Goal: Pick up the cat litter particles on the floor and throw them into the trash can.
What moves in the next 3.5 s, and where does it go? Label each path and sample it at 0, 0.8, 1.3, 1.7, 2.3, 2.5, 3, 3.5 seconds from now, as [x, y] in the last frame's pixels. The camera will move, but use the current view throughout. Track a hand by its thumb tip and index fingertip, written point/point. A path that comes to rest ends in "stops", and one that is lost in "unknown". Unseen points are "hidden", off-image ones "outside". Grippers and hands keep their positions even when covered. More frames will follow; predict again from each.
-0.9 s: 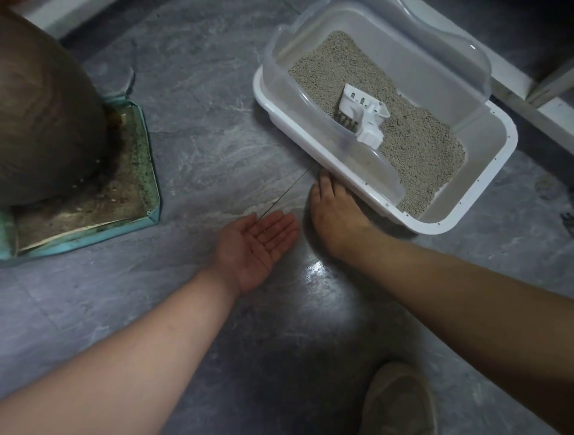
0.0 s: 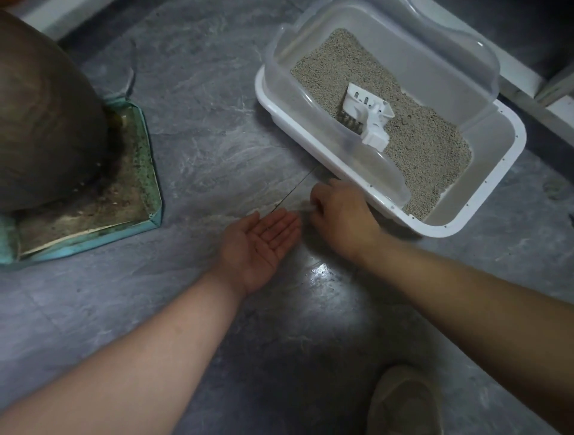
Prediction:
small bunch of cat litter particles: hidden [264, 244] [269, 248] [269, 247] [242, 230] outside hidden hidden
left hand: [266, 215]/[290, 216] [269, 213]/[295, 215] [274, 218]/[300, 223] [272, 216]/[299, 217] [236, 190]/[275, 184] outside/[29, 62] unknown
right hand: [316, 208]/[317, 207] [342, 225]/[329, 202] [349, 241]/[338, 238] [304, 252]/[307, 250] [315, 142]/[310, 154] unknown

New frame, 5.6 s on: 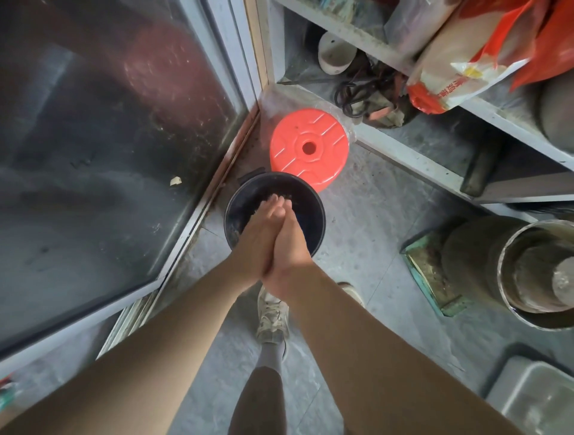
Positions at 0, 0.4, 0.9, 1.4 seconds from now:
left hand: [289, 206]/[290, 194] [228, 200]/[278, 220] [278, 212]/[275, 192] [276, 223]/[277, 206]

